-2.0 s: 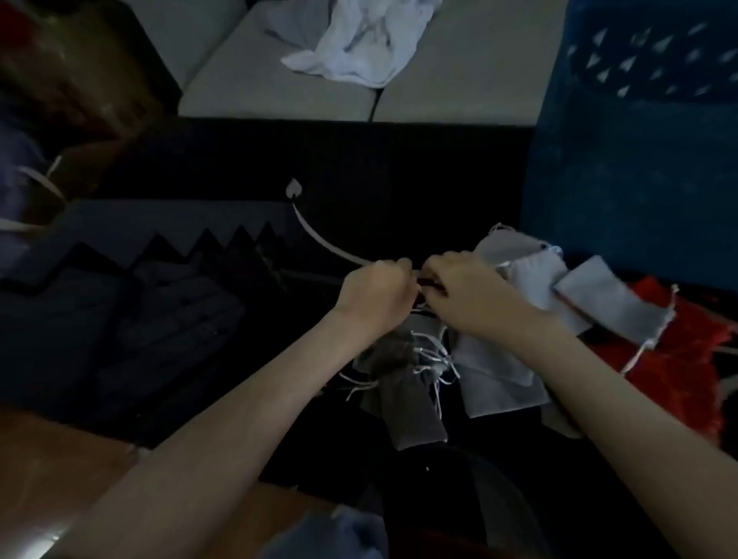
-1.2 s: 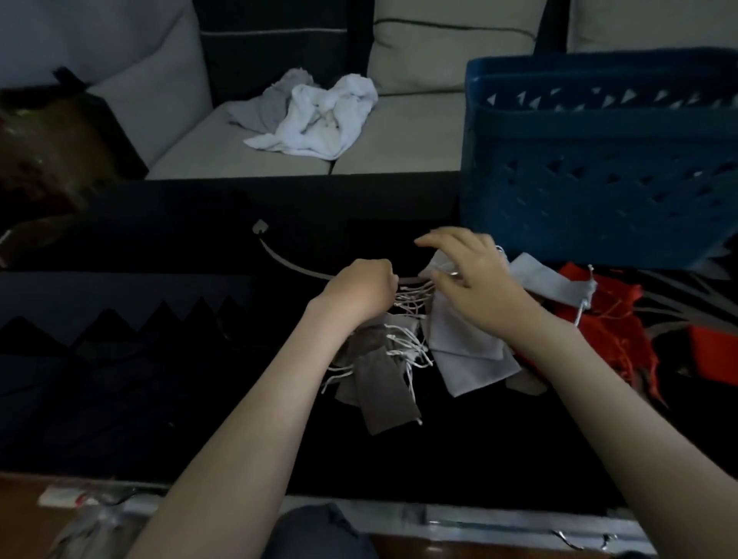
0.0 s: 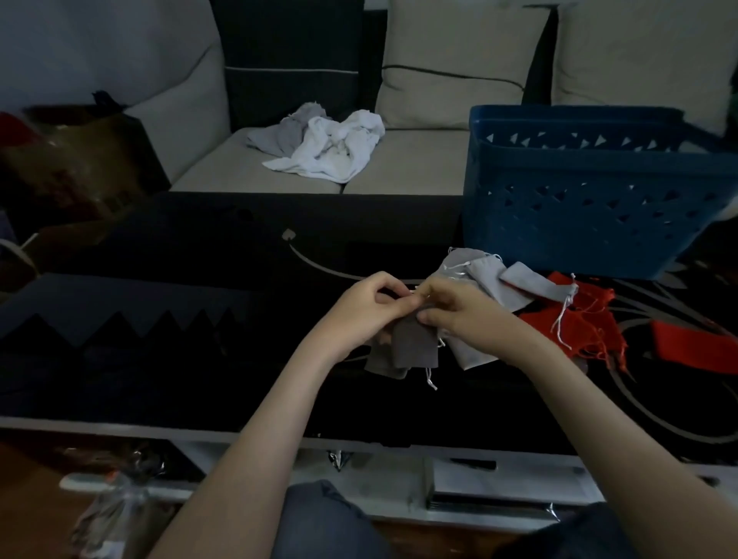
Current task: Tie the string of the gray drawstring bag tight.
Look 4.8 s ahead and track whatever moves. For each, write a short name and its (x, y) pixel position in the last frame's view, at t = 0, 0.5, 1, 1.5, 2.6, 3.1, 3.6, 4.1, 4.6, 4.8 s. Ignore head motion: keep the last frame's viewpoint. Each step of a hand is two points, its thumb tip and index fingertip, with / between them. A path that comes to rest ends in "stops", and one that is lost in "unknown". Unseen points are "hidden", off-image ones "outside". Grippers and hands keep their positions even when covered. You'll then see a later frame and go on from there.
dark gray drawstring bag: (415, 339) (436, 335) (442, 351) (451, 345) (429, 313) (439, 313) (465, 316) (457, 323) (449, 327) (444, 328)
left hand: (420, 294)/(415, 298) (428, 304)/(429, 300) (433, 331)/(441, 326) (431, 307)/(439, 325) (388, 263)/(397, 286) (425, 277)/(436, 287) (454, 295)/(469, 304) (434, 274)/(444, 300) (429, 275)/(442, 285) (425, 275)/(439, 281)
right hand: (418, 318)/(411, 309) (433, 306)/(425, 303) (442, 302)/(454, 330) (458, 310)/(463, 327) (476, 292)/(474, 297) (465, 278)/(465, 278) (449, 274)/(447, 258) (443, 282)/(436, 281) (431, 294)/(446, 245) (434, 296)/(458, 241)

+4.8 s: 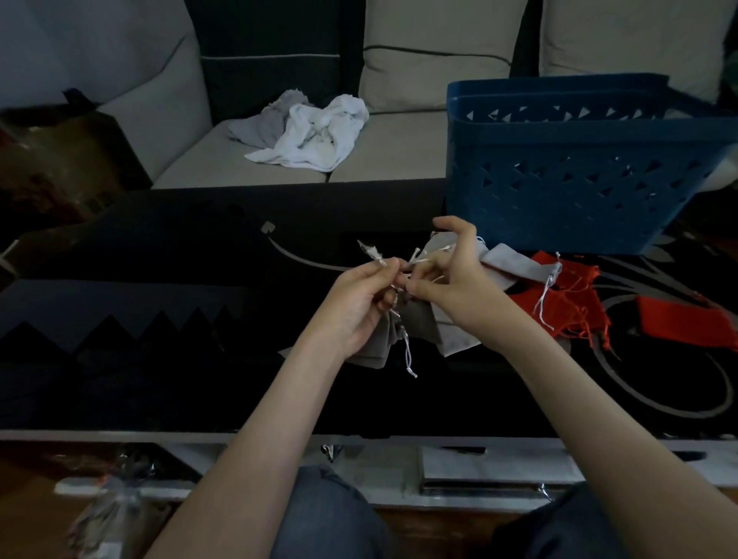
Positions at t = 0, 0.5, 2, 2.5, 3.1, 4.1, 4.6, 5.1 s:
dark gray drawstring bag: (420, 316) (421, 312) (431, 311) (428, 305) (415, 312) (413, 322) (421, 313) (437, 316)
left hand: (397, 262)/(410, 267) (406, 276)/(409, 273) (419, 271)/(420, 273) (416, 268)/(420, 273) (389, 277)/(387, 290) (422, 261)/(424, 263) (423, 256)/(433, 268) (433, 271)/(437, 279)
right hand: (407, 283)/(429, 225) (416, 275)/(434, 232) (431, 258)/(423, 253) (432, 263)/(420, 268) (468, 273)/(461, 285) (420, 289)/(423, 292) (425, 267)/(429, 262) (427, 261)/(428, 263)

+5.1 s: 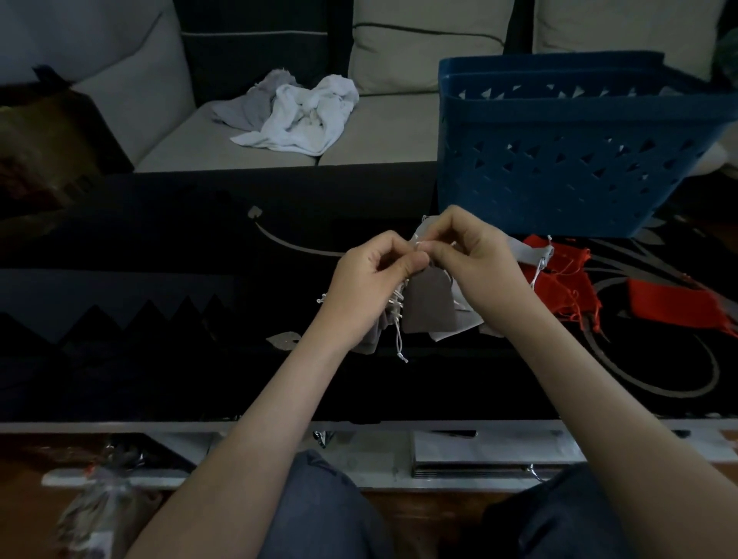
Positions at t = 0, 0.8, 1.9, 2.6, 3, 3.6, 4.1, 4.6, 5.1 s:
dark gray drawstring bag: (428, 300) (396, 301) (402, 306) (407, 305) (412, 306) (417, 307) (402, 306) (421, 304) (427, 308)
left hand: (424, 253)/(428, 262) (406, 250)/(420, 248) (406, 252)/(422, 254) (413, 250)/(424, 255) (417, 253)/(427, 254) (417, 257)/(425, 259) (410, 256)/(419, 258) (407, 255)/(424, 257) (419, 261)/(425, 260)
right hand: (418, 243)/(419, 245) (414, 261)/(430, 287) (415, 262)/(421, 242) (430, 253)/(416, 260) (422, 254)/(416, 265) (425, 247)/(422, 254) (409, 263)/(410, 273) (409, 263)/(403, 273) (419, 263)/(413, 275)

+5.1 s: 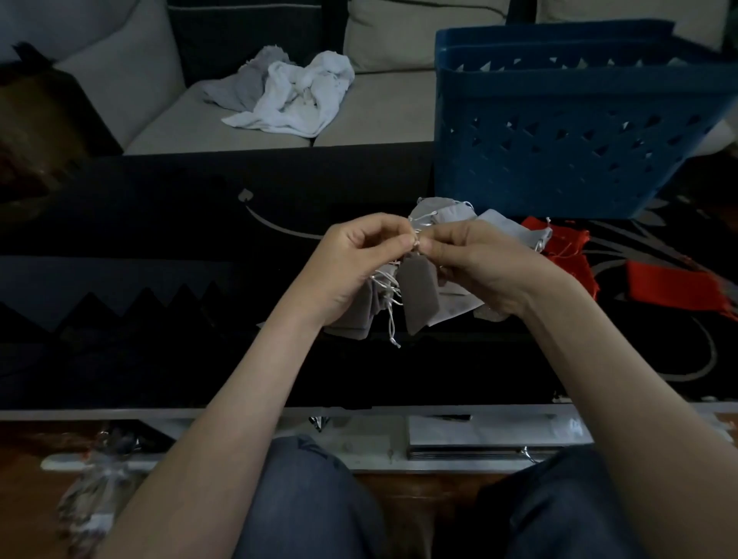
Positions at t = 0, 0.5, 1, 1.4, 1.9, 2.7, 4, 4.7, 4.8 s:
dark gray drawstring bag: (419, 292) (415, 291) (399, 288) (413, 295) (404, 300) (422, 289) (401, 285) (406, 272) (402, 271)
left hand: (411, 243)/(416, 242) (413, 244)/(417, 240) (407, 231)/(418, 233) (403, 238)/(411, 240) (405, 256)/(411, 252) (410, 246)/(413, 246) (405, 233)/(374, 223) (382, 234)/(377, 247) (383, 230)/(382, 244)
right hand: (411, 245)/(405, 257) (412, 246)/(413, 255) (408, 240)/(403, 246) (405, 246)/(395, 253) (406, 259)/(402, 265) (418, 241)/(415, 249) (419, 243)/(410, 247) (417, 228)/(412, 229) (413, 228)/(409, 231)

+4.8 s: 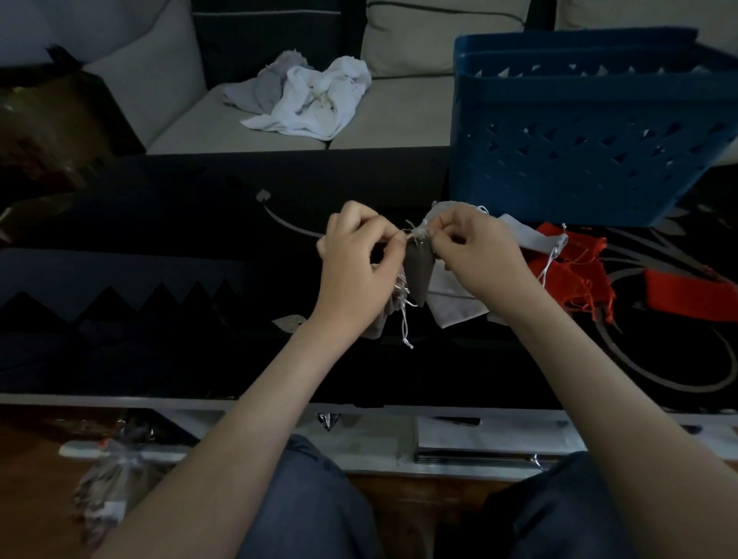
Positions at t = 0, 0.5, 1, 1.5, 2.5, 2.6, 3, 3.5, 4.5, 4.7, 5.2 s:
dark gray drawstring bag: (419, 272) (331, 274) (312, 283) (295, 290) stops
dark gray drawstring bag: (367, 311) (367, 311) (364, 301) (381, 286) (418, 287) (410, 290) (407, 297) (405, 278) (417, 296) (406, 301) (422, 297)
left hand: (400, 232)/(399, 246) (345, 248)/(339, 263) (322, 278)/(311, 246) (345, 223)/(367, 245) (387, 243)/(395, 276) (384, 245)/(392, 278) (380, 254)/(387, 287) (350, 225)/(358, 248) (396, 253)/(410, 273) (386, 243)/(405, 252) (394, 252)/(397, 248)
right hand: (429, 231)/(425, 233) (366, 259)/(361, 250) (368, 292)/(363, 266) (391, 254)/(385, 245) (432, 254)/(434, 253) (434, 257)/(435, 255) (439, 266)/(431, 268) (437, 269)/(434, 278) (397, 241)/(403, 227) (382, 271)/(383, 248) (400, 265)/(398, 263)

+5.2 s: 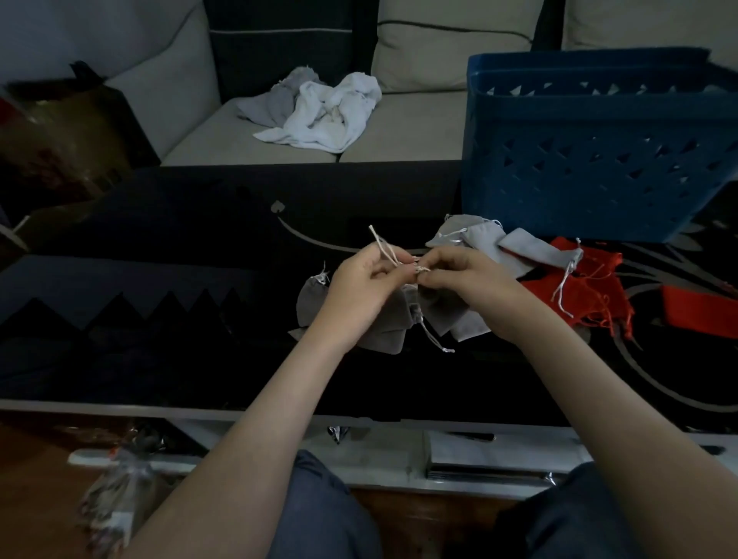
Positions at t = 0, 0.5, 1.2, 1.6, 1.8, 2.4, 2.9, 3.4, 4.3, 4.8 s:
dark gray drawstring bag: (441, 310) (436, 307) (442, 281) (455, 291) (436, 263) (403, 302) (403, 299) (397, 303) (421, 305) (424, 295)
left hand: (412, 265)/(416, 261) (407, 258)/(402, 257) (408, 254)/(411, 264) (413, 268)/(411, 279) (402, 259)/(405, 269) (404, 251)/(413, 229) (418, 249)/(418, 240) (414, 243)/(405, 243) (417, 256)/(426, 260) (410, 242)/(427, 247)
right hand: (417, 278)/(416, 276) (413, 275)/(404, 266) (445, 238)/(429, 242) (476, 238)/(474, 234) (472, 230)/(458, 242) (422, 272)/(422, 278) (421, 264)/(422, 270) (409, 261)/(408, 246) (433, 252)/(427, 251) (435, 263)/(436, 275)

